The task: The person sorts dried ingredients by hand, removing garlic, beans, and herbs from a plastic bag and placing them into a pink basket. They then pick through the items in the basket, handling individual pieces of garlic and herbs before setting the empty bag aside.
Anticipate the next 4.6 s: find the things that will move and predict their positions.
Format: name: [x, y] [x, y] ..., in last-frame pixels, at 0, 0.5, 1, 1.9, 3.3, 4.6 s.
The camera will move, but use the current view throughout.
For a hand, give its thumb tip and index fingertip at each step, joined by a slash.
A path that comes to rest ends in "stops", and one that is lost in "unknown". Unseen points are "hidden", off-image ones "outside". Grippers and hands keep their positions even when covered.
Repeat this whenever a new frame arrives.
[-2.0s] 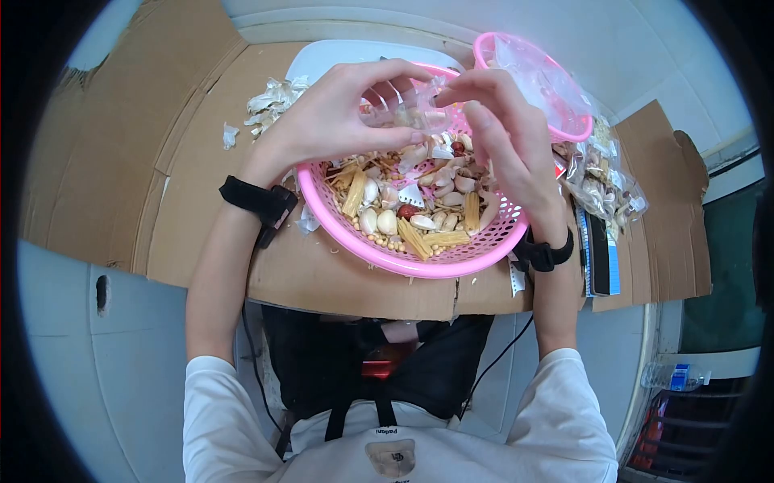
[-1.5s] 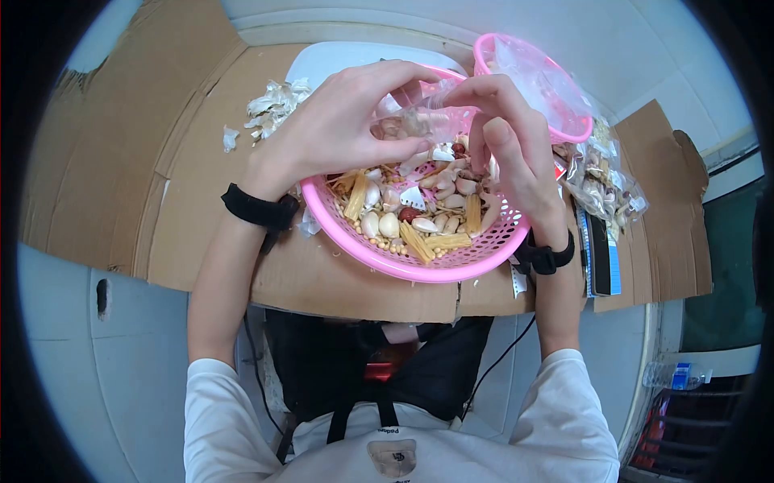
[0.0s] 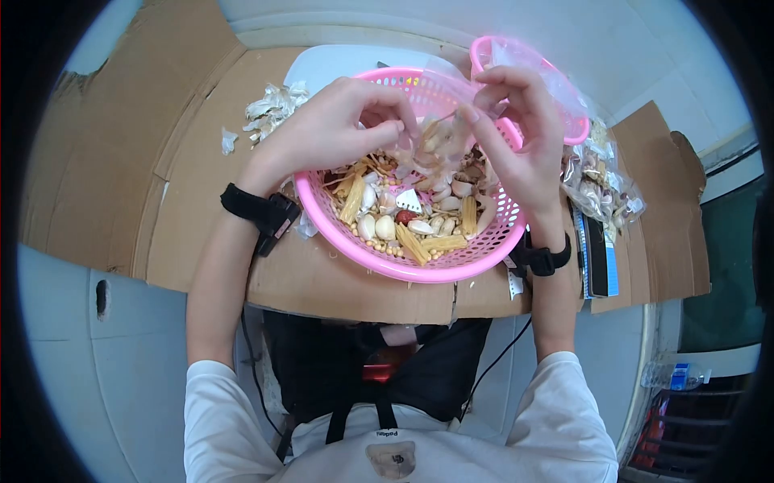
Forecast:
small clear plastic bag of dried ingredients: [438, 130] [411, 124] [411, 120] [407, 122] [395, 93] [400, 94]
left hand: [391, 130]/[406, 134] [402, 154]/[424, 105] [407, 156]/[427, 101] [401, 154]/[419, 102] [411, 120]/[394, 90] [406, 122]/[397, 88]
right hand: [468, 108]/[481, 75] [446, 122]/[449, 123] [435, 138]/[427, 107] [442, 122]/[422, 86] [442, 167]/[435, 154] [434, 159]/[437, 155]

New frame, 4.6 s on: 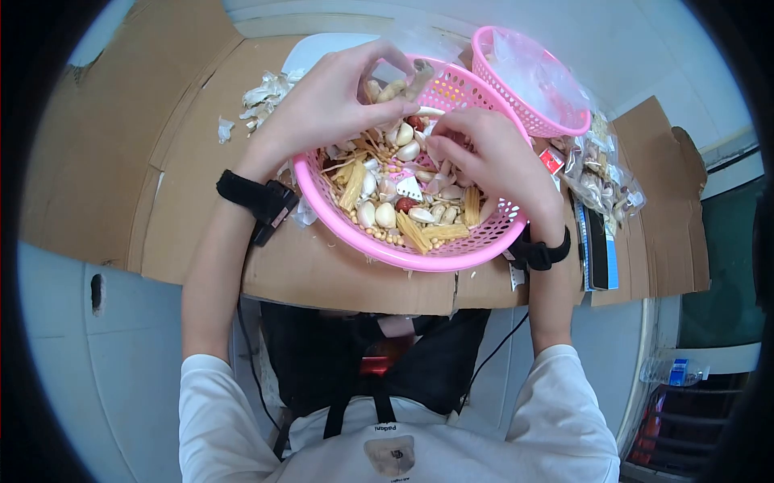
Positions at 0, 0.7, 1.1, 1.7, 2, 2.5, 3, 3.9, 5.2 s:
small clear plastic bag of dried ingredients: [402, 80] [403, 84] [404, 98] [415, 114] [409, 116] [398, 84] [384, 74] [395, 91] [398, 101]
left hand: [407, 108]/[399, 74] [408, 115]/[403, 77] [404, 130]/[413, 93] [393, 151]/[410, 118] [394, 157]/[412, 115] [410, 121]/[406, 76] [398, 102]/[393, 68] [403, 131]/[411, 85] [398, 140]/[414, 102]
right hand: [435, 146]/[438, 142] [444, 115]/[453, 113] [487, 76]/[497, 69] [465, 90]/[475, 87] [459, 109]/[450, 92] [489, 77]/[480, 72] [439, 119]/[442, 119] [436, 184]/[422, 163] [463, 105]/[450, 81]

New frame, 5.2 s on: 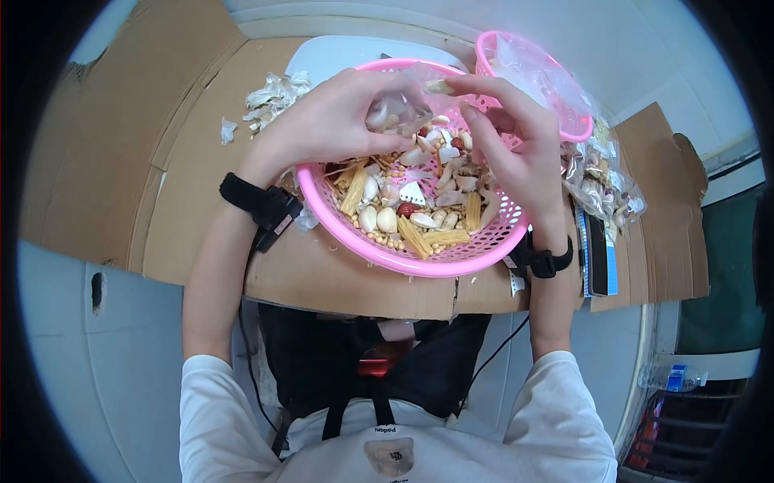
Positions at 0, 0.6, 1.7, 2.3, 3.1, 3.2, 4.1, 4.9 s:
left hand: [401, 145]/[418, 107] [405, 130]/[417, 90] [406, 137]/[416, 94] [407, 139]/[413, 96] [400, 150]/[415, 114] [400, 150]/[417, 115] [403, 140]/[418, 103] [399, 139]/[410, 104]
right hand: [466, 111]/[454, 87] [448, 131]/[450, 124] [435, 181]/[427, 178] [434, 208]/[429, 199] [462, 102]/[463, 95] [455, 107]/[454, 104] [438, 189]/[428, 177] [439, 190]/[435, 181]

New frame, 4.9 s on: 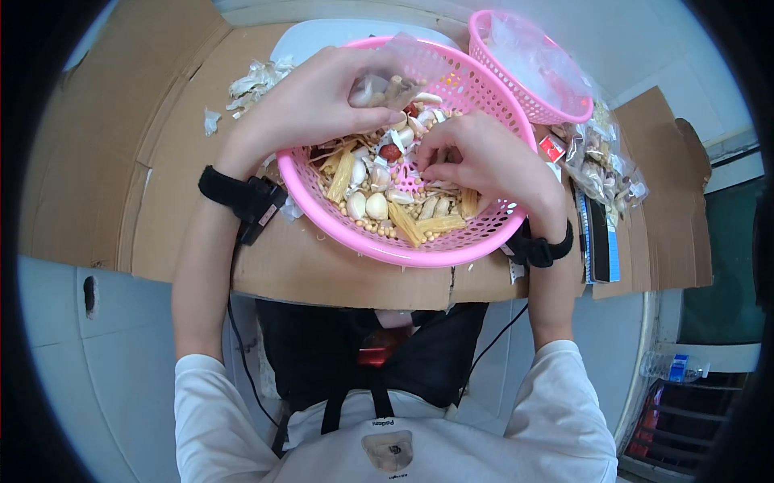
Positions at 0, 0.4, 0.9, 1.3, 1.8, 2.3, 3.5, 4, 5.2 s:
small clear plastic bag of dried ingredients: [388, 82] [389, 82] [390, 81] [387, 82] [391, 94] [394, 99] [388, 82] [389, 82] [389, 88]
left hand: [387, 119]/[398, 83] [390, 119]/[401, 80] [391, 120]/[401, 79] [395, 118]/[405, 78] [388, 134]/[414, 94] [386, 135]/[411, 95] [397, 121]/[396, 82] [392, 120]/[395, 85] [389, 125]/[406, 87]
right hand: [432, 173]/[428, 163] [435, 177]/[435, 162] [432, 169]/[433, 151] [436, 118]/[433, 105] [447, 92]/[447, 77] [436, 96]/[444, 87] [429, 181]/[425, 170] [428, 175]/[430, 169] [453, 76]/[454, 75]

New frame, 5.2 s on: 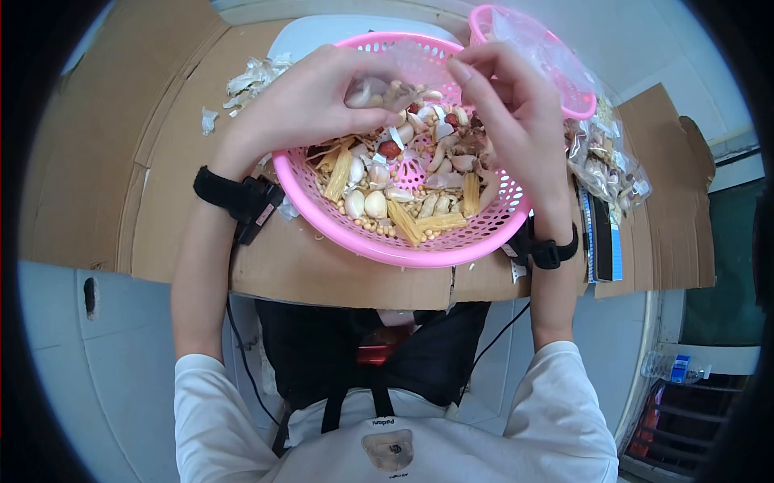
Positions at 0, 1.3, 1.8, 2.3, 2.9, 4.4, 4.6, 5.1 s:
left hand: [387, 122]/[405, 83] [391, 117]/[391, 82] [391, 114]/[391, 78] [389, 118]/[389, 84] stops
right hand: [453, 71]/[454, 70] [430, 186]/[419, 175] [430, 185]/[413, 164] [432, 173]/[425, 160] [431, 170]/[426, 163] [420, 165]/[423, 159] [424, 152]/[433, 147] [428, 166]/[433, 160]

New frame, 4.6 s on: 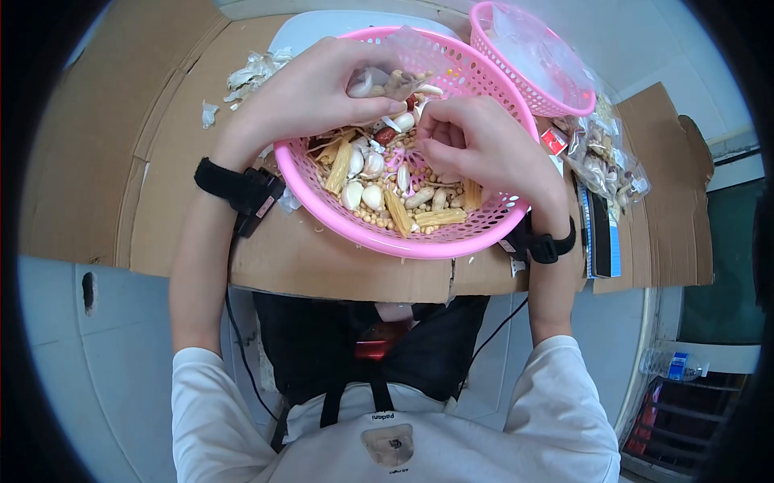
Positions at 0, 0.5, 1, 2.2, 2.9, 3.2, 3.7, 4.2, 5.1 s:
left hand: [389, 106]/[393, 76] [391, 110]/[391, 78] [395, 108]/[396, 74] [391, 107]/[393, 76] [391, 107]/[391, 75] [397, 108]/[399, 75] [390, 110]/[390, 78] [385, 110]/[396, 77] [395, 91]/[396, 63]
right hand: [425, 145]/[433, 141] [428, 159]/[434, 154] [429, 157]/[426, 149] [431, 149]/[431, 140] [423, 171]/[414, 154] [425, 173]/[421, 163] [424, 175]/[427, 170] [443, 89]/[439, 80] [425, 117]/[430, 120]

